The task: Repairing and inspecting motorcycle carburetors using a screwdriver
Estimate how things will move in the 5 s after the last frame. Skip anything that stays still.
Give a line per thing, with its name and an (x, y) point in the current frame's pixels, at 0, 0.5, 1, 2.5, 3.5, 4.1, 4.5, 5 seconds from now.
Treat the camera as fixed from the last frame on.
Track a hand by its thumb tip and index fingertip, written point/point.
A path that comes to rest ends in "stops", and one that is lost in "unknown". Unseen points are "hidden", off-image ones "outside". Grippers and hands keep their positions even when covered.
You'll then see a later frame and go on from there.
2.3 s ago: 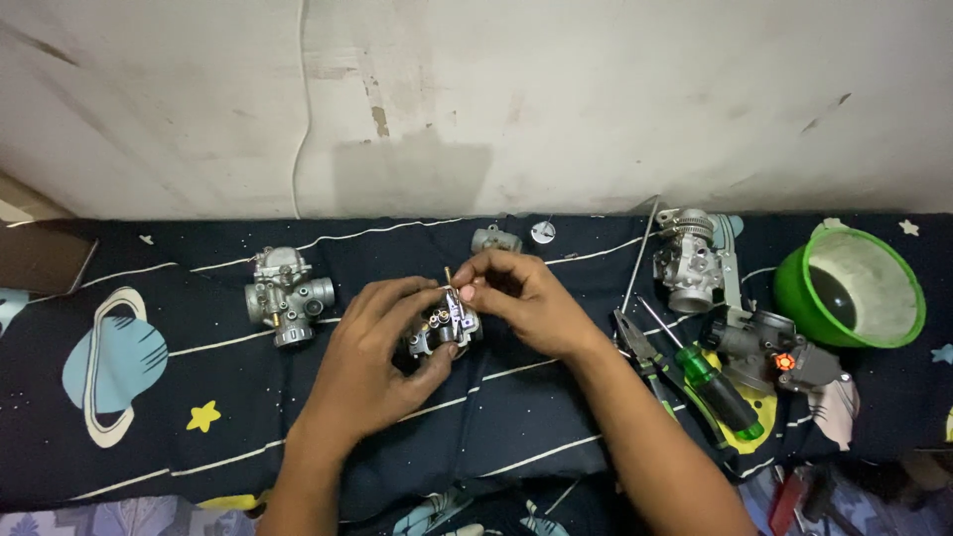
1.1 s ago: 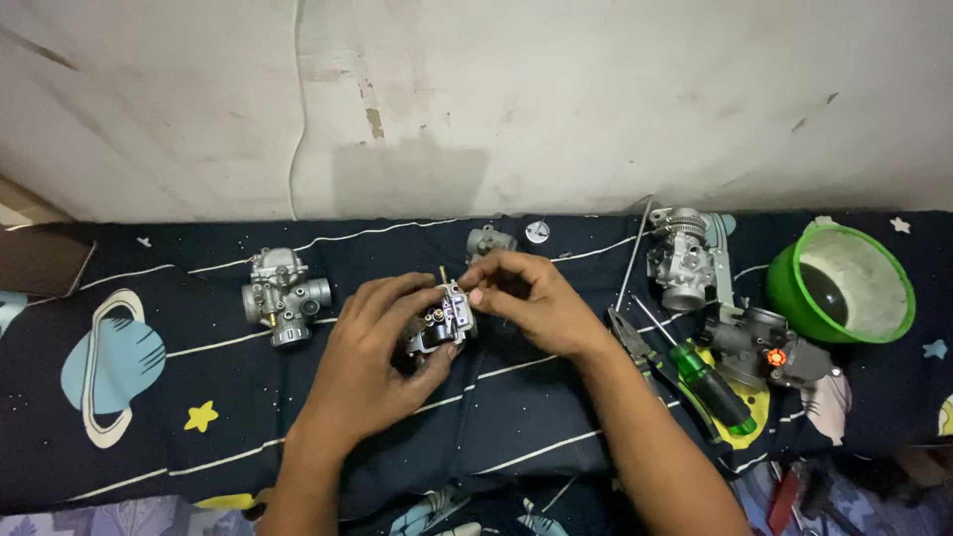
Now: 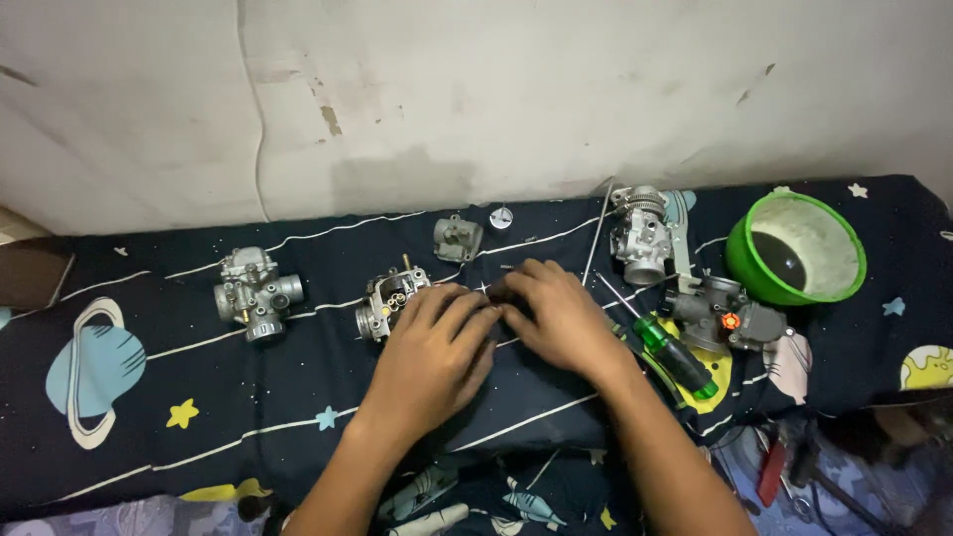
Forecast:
tiny metal screw: hidden hidden hidden (463, 265) hidden (434, 273) stops
left hand: (489, 346)/(498, 313) (484, 337)/(491, 303) (468, 338)/(481, 305) (456, 332)/(456, 288) (437, 330)/(401, 274) (426, 325)/(393, 283) (420, 321)/(396, 283) (421, 325)/(401, 288)
right hand: (504, 313)/(502, 297) (523, 323)/(529, 307) (497, 320)/(489, 303) (470, 289)/(480, 284) (422, 283)/(424, 264) (421, 290)/(424, 259) stops

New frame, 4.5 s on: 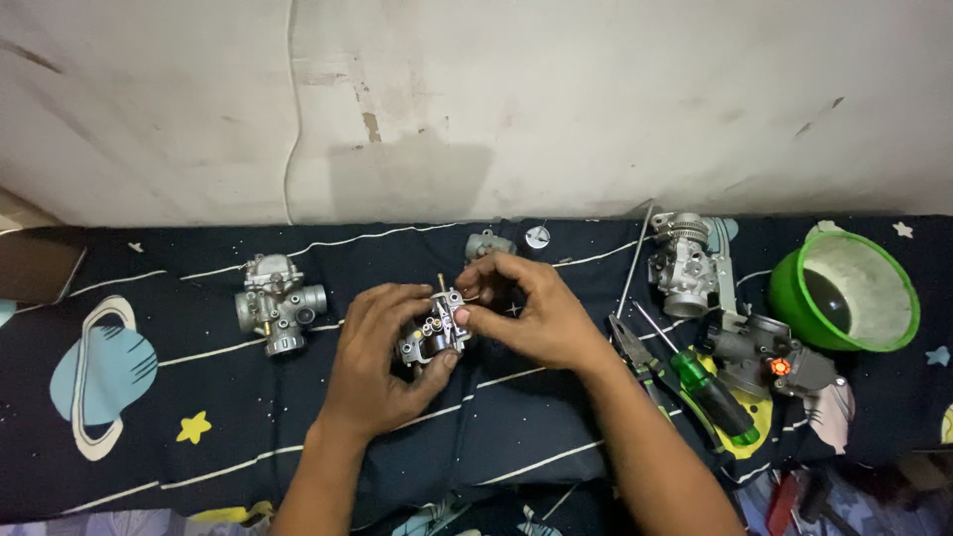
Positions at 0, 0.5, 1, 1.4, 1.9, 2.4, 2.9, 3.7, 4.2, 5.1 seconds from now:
left hand: (456, 350)/(433, 308) (456, 354)/(437, 314) (452, 348)/(448, 315) (451, 350)/(462, 331) (450, 350)/(461, 331) (452, 351)/(439, 315) stops
right hand: (458, 316)/(463, 285) (458, 317)/(460, 286) (460, 317)/(461, 285) (457, 318)/(457, 284) (468, 314)/(466, 302) (468, 328)/(469, 323) (461, 329)/(458, 334) stops

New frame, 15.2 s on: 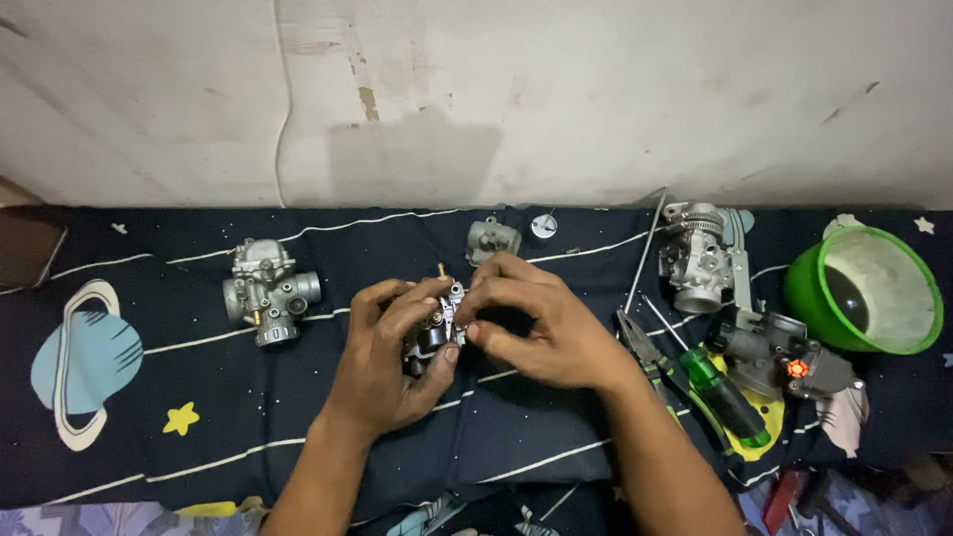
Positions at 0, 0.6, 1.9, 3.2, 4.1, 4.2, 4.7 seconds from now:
green and black screwdriver: (718, 390) (718, 390) (718, 390) (718, 390) (718, 390) (734, 387) (748, 387)
left hand: (453, 344)/(438, 308) (453, 344)/(437, 308) (453, 345)/(437, 308) (682, 399)/(694, 359) (690, 411)/(690, 360) stops
right hand: (461, 328)/(460, 323) (461, 333)/(464, 323) (460, 330)/(466, 325) (687, 370)/(692, 354) (723, 419)/(752, 399) (724, 420)/(748, 387) (752, 415)/(766, 386)

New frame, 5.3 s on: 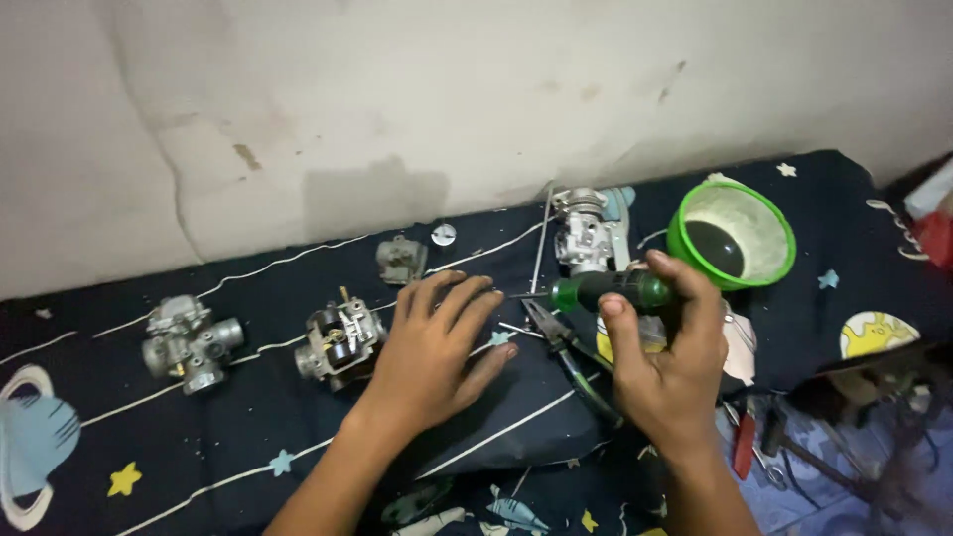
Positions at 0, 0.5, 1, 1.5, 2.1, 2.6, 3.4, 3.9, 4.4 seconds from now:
green and black screwdriver: (599, 290) (503, 273) (487, 271) (475, 278) (466, 288) (466, 293) (470, 349) (472, 356) (476, 362)
left hand: (513, 349)/(499, 296) (394, 361)/(343, 288) (376, 369)/(335, 298) (327, 356)/(304, 291) (325, 357)/(318, 293) (324, 347)/(317, 289) (341, 353)/(330, 299) (355, 357)/(341, 301) (339, 353)/(340, 303)
right hand: (616, 300)/(660, 262) (540, 262)/(560, 221) (527, 256)/(542, 219) (509, 268)/(522, 239) (497, 284)/(516, 256) (495, 290)/(515, 263) (474, 365)/(489, 339) (469, 382)/(455, 334) (467, 398)/(462, 333)

